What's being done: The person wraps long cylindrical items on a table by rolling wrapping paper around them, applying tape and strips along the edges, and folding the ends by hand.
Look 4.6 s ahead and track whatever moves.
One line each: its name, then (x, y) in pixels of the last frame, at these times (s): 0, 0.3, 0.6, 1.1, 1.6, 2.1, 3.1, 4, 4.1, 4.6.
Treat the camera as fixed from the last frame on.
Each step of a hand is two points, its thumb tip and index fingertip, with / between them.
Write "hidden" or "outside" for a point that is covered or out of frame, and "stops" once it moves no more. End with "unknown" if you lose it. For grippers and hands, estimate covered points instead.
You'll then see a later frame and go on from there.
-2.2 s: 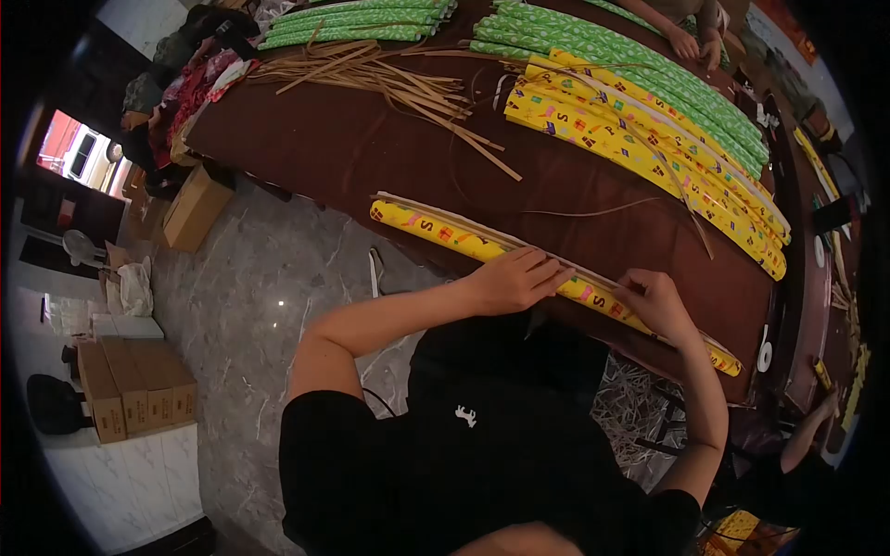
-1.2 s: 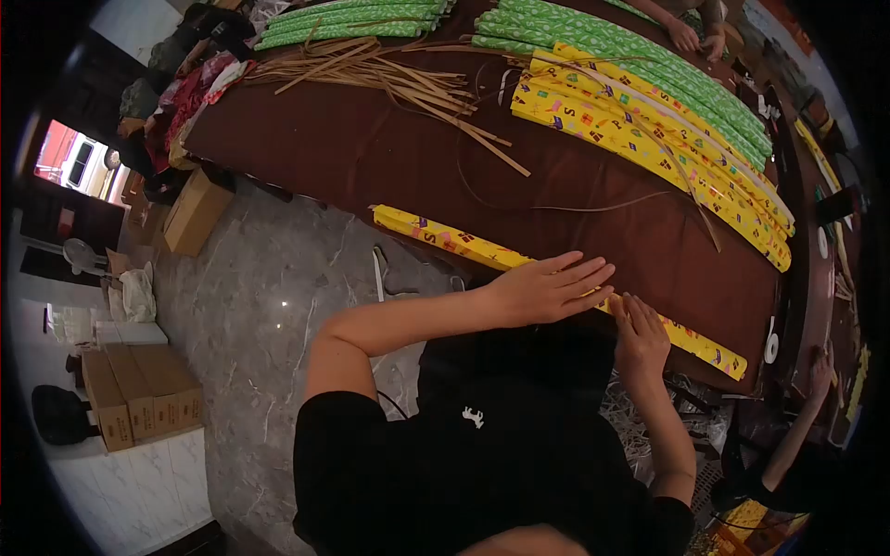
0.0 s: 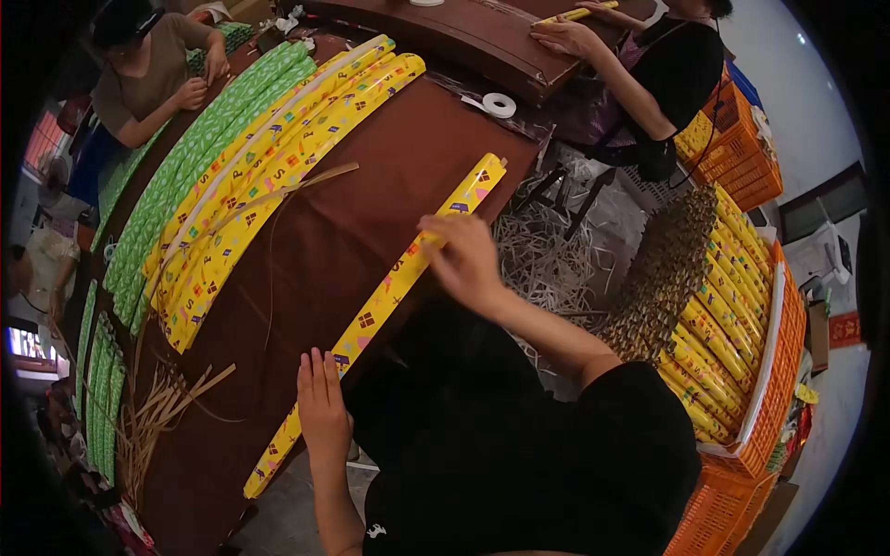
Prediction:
yellow gift-wrapped tube: (385, 296) (390, 289) (388, 290) (369, 311) (356, 324) (365, 311) (368, 305) (367, 308) (358, 319) (348, 347)
right hand: (427, 247)/(423, 227) (506, 167)/(505, 177) (504, 157)/(507, 164) (499, 166)/(509, 171) (373, 346)/(341, 308) (400, 323)/(378, 274) (463, 193)/(462, 158) (466, 164)/(456, 150) (450, 172)/(436, 158) (435, 202)/(422, 188)

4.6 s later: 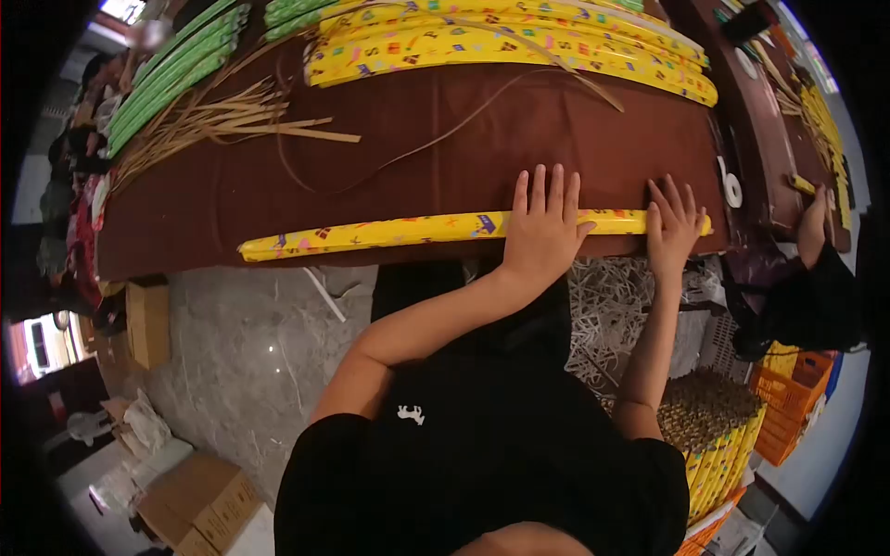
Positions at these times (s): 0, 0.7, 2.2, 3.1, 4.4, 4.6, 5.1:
yellow gift-wrapped tube: (480, 225) (442, 228) (417, 229) (509, 222) (645, 117) (808, 172) (795, 131)
left hand: (588, 222)/(571, 177) (281, 240)/(254, 221) (273, 231)/(278, 227) (268, 232)/(277, 228) outside (616, 191)/(646, 172) (610, 202)/(622, 188)
right hand: (653, 204)/(653, 184) (655, 203)/(656, 182) (326, 264)/(297, 242) (662, 252)/(684, 206) (652, 346)/(675, 335) (685, 308)/(690, 299) (764, 115)/(754, 122)

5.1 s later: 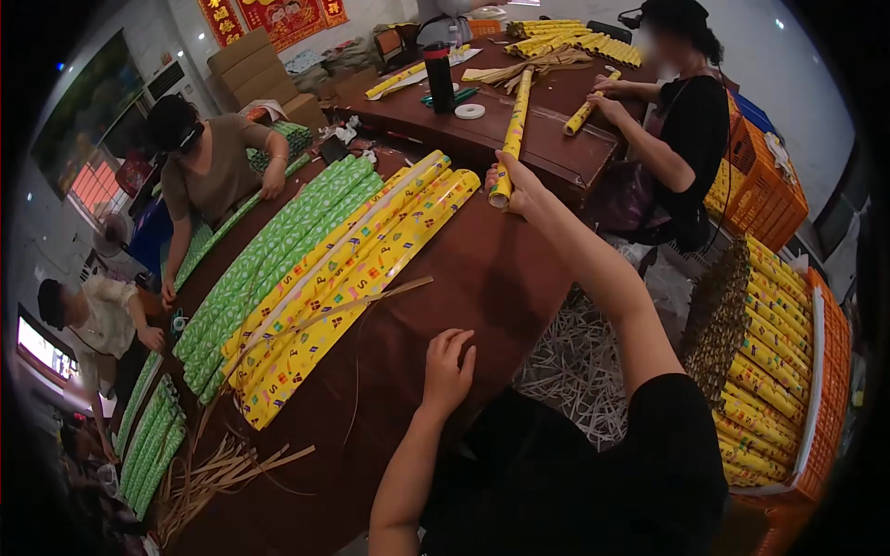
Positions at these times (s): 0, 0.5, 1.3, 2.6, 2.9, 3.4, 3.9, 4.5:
yellow gift-wrapped tube: (516, 125) (507, 114) (527, 96) stops
yellow gift-wrapped tube with loose white-backed flap: hidden hidden hidden (327, 277) (327, 277) (327, 277) (353, 257) (368, 290)
long curled brown paper strip: (355, 410) (355, 410) (355, 410) (353, 394) (256, 462) hidden hidden hidden
long flat brown paper strip: (334, 311) (334, 311) (334, 311) (257, 371) hidden hidden hidden hidden
left hand: (471, 349)/(469, 333) (475, 352)/(473, 338) (474, 352)/(474, 338) (322, 403)/(315, 391) (203, 443)/(183, 437) (265, 329)/(264, 319) (291, 331)/(278, 312) (301, 321)/(287, 313)
right hand: (494, 150)/(496, 165) (471, 138)/(471, 152) (473, 154)/(479, 136) (382, 389)/(371, 385) (342, 425)/(316, 411) (353, 428)/(337, 423) (348, 395)/(342, 385) (363, 328)/(359, 316)

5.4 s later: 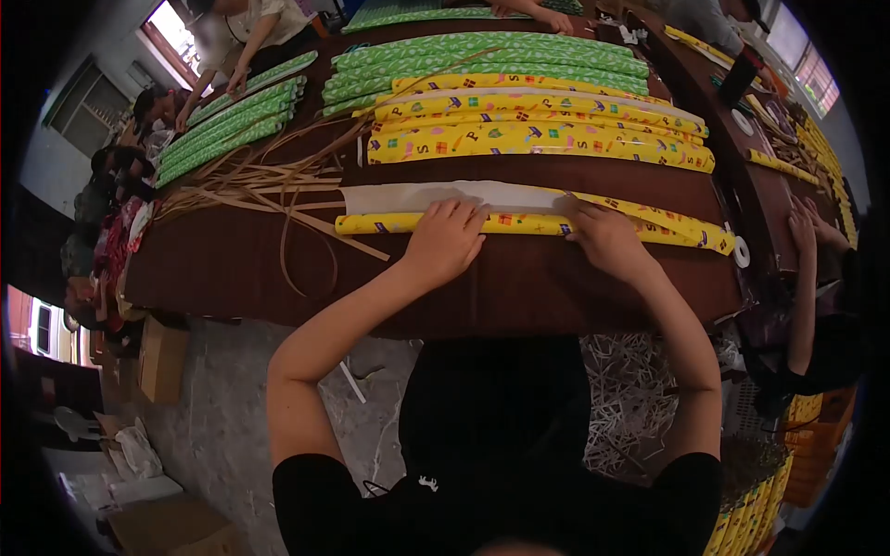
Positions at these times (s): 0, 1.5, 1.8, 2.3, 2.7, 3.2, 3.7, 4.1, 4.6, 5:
yellow gift-wrapped tube with loose white-backed flap: (535, 222) (590, 295) (553, 291) (543, 275) (581, 270) (593, 283) (529, 291) (519, 294) (505, 294) (507, 295)
white tape roll: (741, 252) (741, 252) (741, 252) (741, 252) (741, 252) (740, 246) (738, 223) (480, 235) (409, 254) (407, 250)
long curled brown paper strip: (286, 264) (286, 264) (286, 264) (286, 264) (286, 264) (286, 264) (286, 264) (286, 264) (286, 264) (272, 284)
left hand: (480, 238)/(485, 209) (468, 307)/(473, 281) (483, 305)/(482, 273) (481, 287)/(480, 253) (475, 281)/(477, 253) (471, 299)/(474, 272) (480, 307)/(478, 273) (480, 313)/(478, 277) (480, 314)/(471, 275) (322, 265)/(342, 255)
right hand: (572, 239)/(571, 216) (587, 313)/(603, 289) (600, 308)/(607, 286) (597, 288)/(602, 268) (597, 277)/(617, 264) (731, 247)/(742, 248) (729, 219)/(742, 225) (495, 203)/(476, 218) (414, 237)/(411, 253) (408, 236)/(410, 253)

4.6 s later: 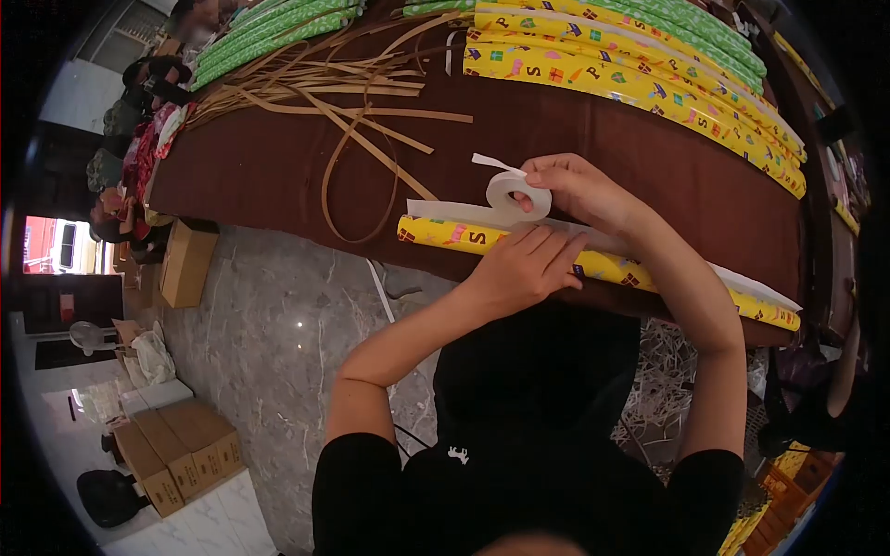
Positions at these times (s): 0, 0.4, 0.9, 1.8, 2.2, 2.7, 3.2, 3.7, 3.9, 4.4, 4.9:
white tape roll: (519, 196) (517, 191) (512, 201) (501, 240) (540, 231) (544, 233) (547, 237) (543, 233) (542, 230) stops
long curled brown paper strip: (327, 208) (322, 205) (271, 179) stops
left hand: (576, 282)/(580, 237) (394, 186)/(418, 176) (335, 149)/(332, 141) (450, 249)/(451, 230) (416, 211)/(417, 203) (415, 209)/(412, 208) (410, 216)/(411, 211) (409, 208)/(397, 188) (411, 203)/(401, 183) stops
right hand: (527, 176)/(516, 194) (519, 173)/(515, 193) (513, 196)/(511, 210) (503, 269)/(500, 237) (518, 259)/(507, 219) (521, 239)/(516, 234) (525, 239)/(523, 238) (523, 232)/(524, 230) (522, 226)/(526, 226) (522, 223)/(529, 225) (523, 222)/(535, 225)

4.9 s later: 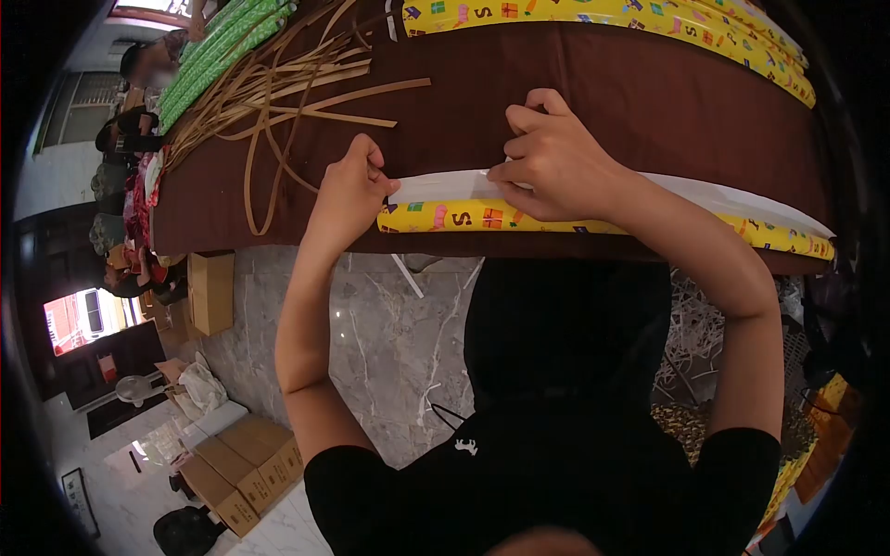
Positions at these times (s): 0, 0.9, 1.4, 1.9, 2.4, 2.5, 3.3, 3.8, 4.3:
yellow gift-wrapped tube with loose white-backed flap: (609, 220) (613, 219) (610, 221) (607, 220) (614, 218) (615, 219) (634, 222) (619, 221) (633, 222)
white tape roll: (523, 183) hidden hidden hidden (669, 167) (721, 174) (728, 197) (722, 194) (721, 193)
left hand: (392, 181)/(374, 168) (429, 198)/(428, 173) (420, 206)/(413, 188) (490, 210)/(482, 184) (493, 212)/(482, 186) (492, 213)/(481, 185) (483, 213)/(482, 181) (503, 215)/(493, 181) (666, 224)/(655, 193)
right hand: (507, 181)/(523, 181) (504, 184)/(521, 182) (506, 185)/(522, 183) (505, 184)/(523, 183) (632, 167)/(646, 135) (692, 166)/(708, 144) (706, 188)/(727, 176) (703, 183)/(721, 172) (702, 181)/(722, 170)

